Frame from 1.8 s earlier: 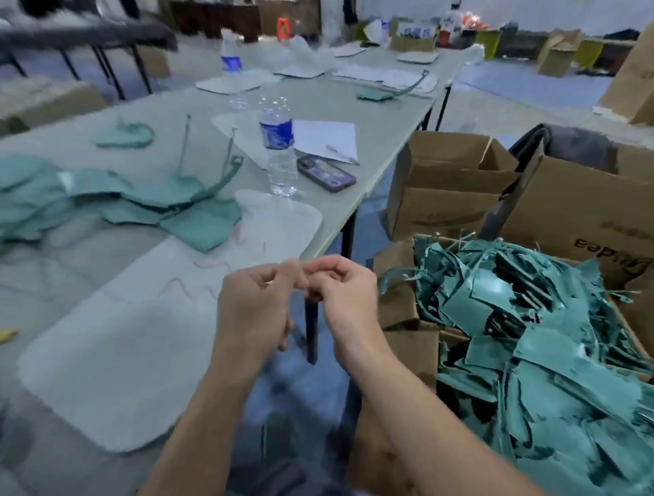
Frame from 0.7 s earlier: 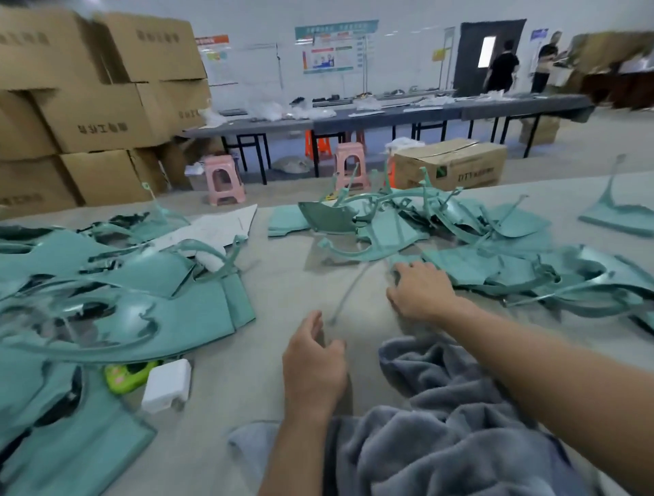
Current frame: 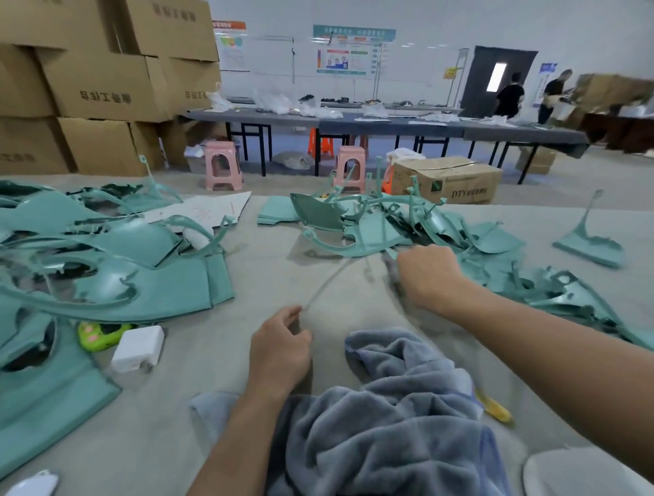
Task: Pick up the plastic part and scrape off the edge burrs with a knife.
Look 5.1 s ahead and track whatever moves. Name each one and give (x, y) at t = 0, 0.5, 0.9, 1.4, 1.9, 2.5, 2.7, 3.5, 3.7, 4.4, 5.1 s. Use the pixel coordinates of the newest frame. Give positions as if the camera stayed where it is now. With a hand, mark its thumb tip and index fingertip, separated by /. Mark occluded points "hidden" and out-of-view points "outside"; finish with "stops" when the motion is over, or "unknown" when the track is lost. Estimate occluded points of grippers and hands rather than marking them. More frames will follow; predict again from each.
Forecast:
green plastic part with long curved arm: (401, 266) (371, 303) (336, 300) (351, 318) (343, 316) (315, 315) (322, 318) (348, 341) (342, 341) (346, 342) (351, 349)
yellow-handled knife: (490, 406) (490, 406) (490, 406) (490, 406) (490, 406) (490, 406) (475, 395) (461, 327) (391, 310) (425, 324) (462, 337)
left hand: (305, 330)/(298, 305) (346, 302)/(345, 293) (306, 306)/(313, 298) (274, 293)/(290, 271) (326, 316)/(327, 317) (287, 336)/(297, 334) (308, 330)/(314, 314) (328, 355)/(354, 347) (325, 354)/(354, 345) (327, 352)/(346, 356) (324, 363)/(360, 332)
right hand: (411, 271)/(412, 278) (395, 247)/(390, 270) (366, 354)/(367, 328) (406, 317)/(412, 341) (447, 310)/(461, 339) (540, 371)/(548, 399) (485, 396)/(506, 412) (461, 342)/(458, 354) (395, 325)/(385, 346) (436, 329)/(432, 353) (475, 337)/(479, 366)

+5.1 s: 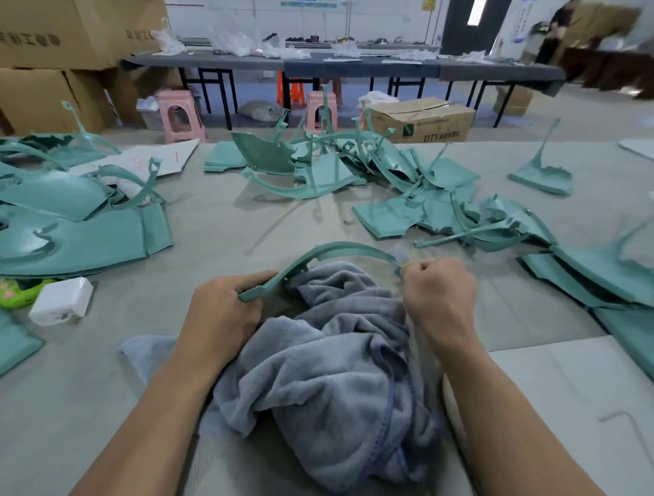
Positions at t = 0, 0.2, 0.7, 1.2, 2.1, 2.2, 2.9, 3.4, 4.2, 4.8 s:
green plastic part with long curved arm: (278, 280) (278, 281) (278, 276) (283, 274) (276, 294) (277, 296) (278, 297) (279, 298) stops
yellow-handled knife: (403, 266) (377, 252) (431, 269) (400, 258) (347, 270) (382, 254) (355, 274) (355, 274) (396, 259) (348, 283)
left hand: (257, 298)/(289, 264) (261, 298)/(296, 279) (256, 299)/(267, 278) (259, 301)/(273, 284) (270, 303)/(270, 297) stops
right hand: (413, 264)/(415, 290) (379, 257)/(375, 281) (431, 267)/(426, 292) (400, 259)/(396, 284) (354, 272)/(366, 291) (388, 256)/(390, 279) (359, 266)/(363, 288) (362, 268)/(369, 295) (405, 256)/(408, 281) (364, 277)/(374, 299)

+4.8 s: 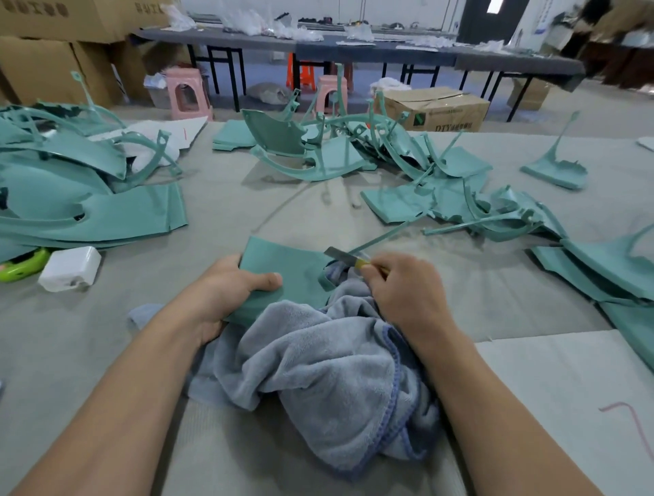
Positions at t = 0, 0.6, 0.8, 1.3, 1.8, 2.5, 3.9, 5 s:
green plastic part with long curved arm: (289, 274) (267, 234) (289, 258) (287, 264) (293, 269) (296, 271) (277, 252) (287, 249)
yellow-handled knife: (357, 262) (377, 229) (368, 229) (357, 252) (360, 257) (362, 263) (351, 263) (342, 244)
left hand: (280, 282)/(277, 275) (251, 228)/(248, 229) (277, 249)/(279, 253) (278, 254)/(280, 259) (286, 264)/(289, 263) (286, 263)/(290, 263) (263, 245)/(271, 252) (267, 256)/(265, 271)
right hand: (371, 260)/(379, 282) (386, 240)/(376, 258) (379, 236)/(376, 248) (364, 258)/(353, 255) (368, 263)/(360, 270) (368, 264)/(362, 266) (354, 264)/(348, 271) (341, 258)/(335, 257)

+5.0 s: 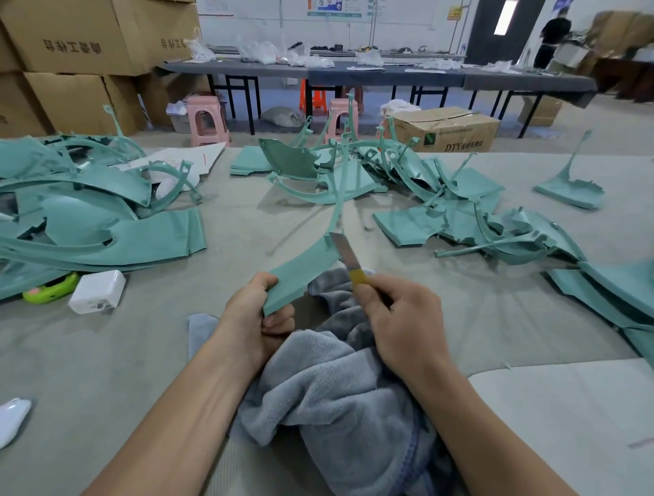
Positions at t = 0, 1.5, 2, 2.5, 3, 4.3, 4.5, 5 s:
green plastic part with long curved arm: (301, 273) (330, 268) (335, 266) (332, 263) (329, 266) (361, 250) (353, 253) (330, 268)
yellow-handled knife: (355, 270) (404, 245) (329, 290) (323, 289) (377, 258) (439, 236) (431, 236) (345, 267)
left hand: (282, 280)/(280, 295) (314, 276)/(316, 265) (316, 270)/(309, 304) (318, 271)/(294, 310) (315, 272)/(293, 307) (330, 272)/(296, 225) (337, 279)/(325, 286) (317, 282)/(301, 302)
right hand: (354, 283)/(349, 283) (399, 263)/(390, 279) (338, 300)/(344, 324) (334, 297)/(340, 319) (383, 270)/(384, 293) (418, 252)/(413, 253) (410, 252)/(399, 256) (350, 273)/(348, 297)

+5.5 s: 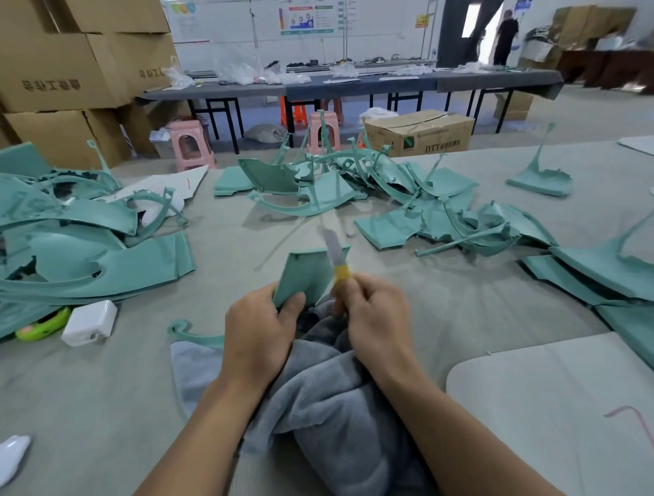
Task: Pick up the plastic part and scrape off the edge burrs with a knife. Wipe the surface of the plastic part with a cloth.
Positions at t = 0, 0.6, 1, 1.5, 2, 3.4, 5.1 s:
green plastic part with long curved arm: (307, 276) (308, 277) (316, 275) (319, 277) (339, 257) (276, 252) hidden
yellow-handled knife: (340, 268) (322, 277) (366, 273) (406, 264) (430, 290) stops
grey-blue cloth: (322, 404) (322, 404) (322, 404) (322, 404) (322, 404) (327, 334) (289, 324)
left hand: (299, 295)/(285, 318) (303, 293)/(286, 322) (307, 294)/(291, 320) (307, 293)/(305, 302) (316, 276)/(269, 226) (262, 270)/(285, 277) unknown
right hand: (343, 280)/(334, 304) (330, 287)/(327, 312) (373, 278)/(367, 303) (411, 272)/(402, 292) (373, 276)/(361, 268) (281, 285)/(270, 260) (251, 323)/(234, 281)

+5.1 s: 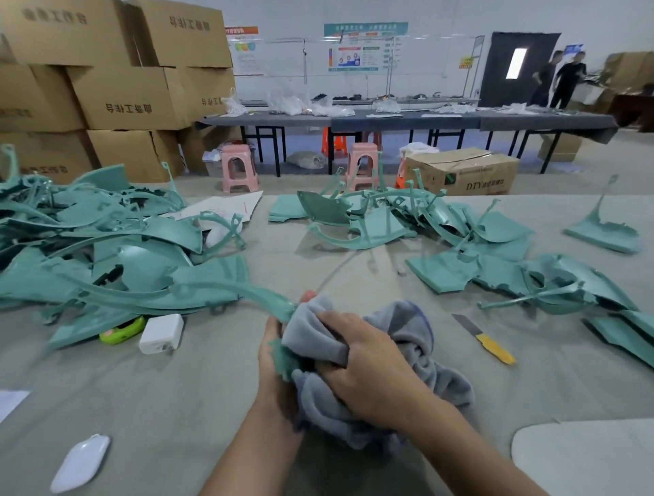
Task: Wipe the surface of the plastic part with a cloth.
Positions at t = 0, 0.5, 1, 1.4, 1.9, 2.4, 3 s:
green plastic part with long curved arm: hidden hidden (269, 374) (302, 375) (337, 366) outside hidden
grey-blue cloth: (368, 368) (364, 406) (366, 421) (446, 441) (491, 376) (491, 376) hidden
right hand: (316, 357)/(302, 313) (325, 393)/(310, 388) (321, 400)/(323, 404) (404, 391)/(404, 386) (348, 402)/(353, 327) outside unknown

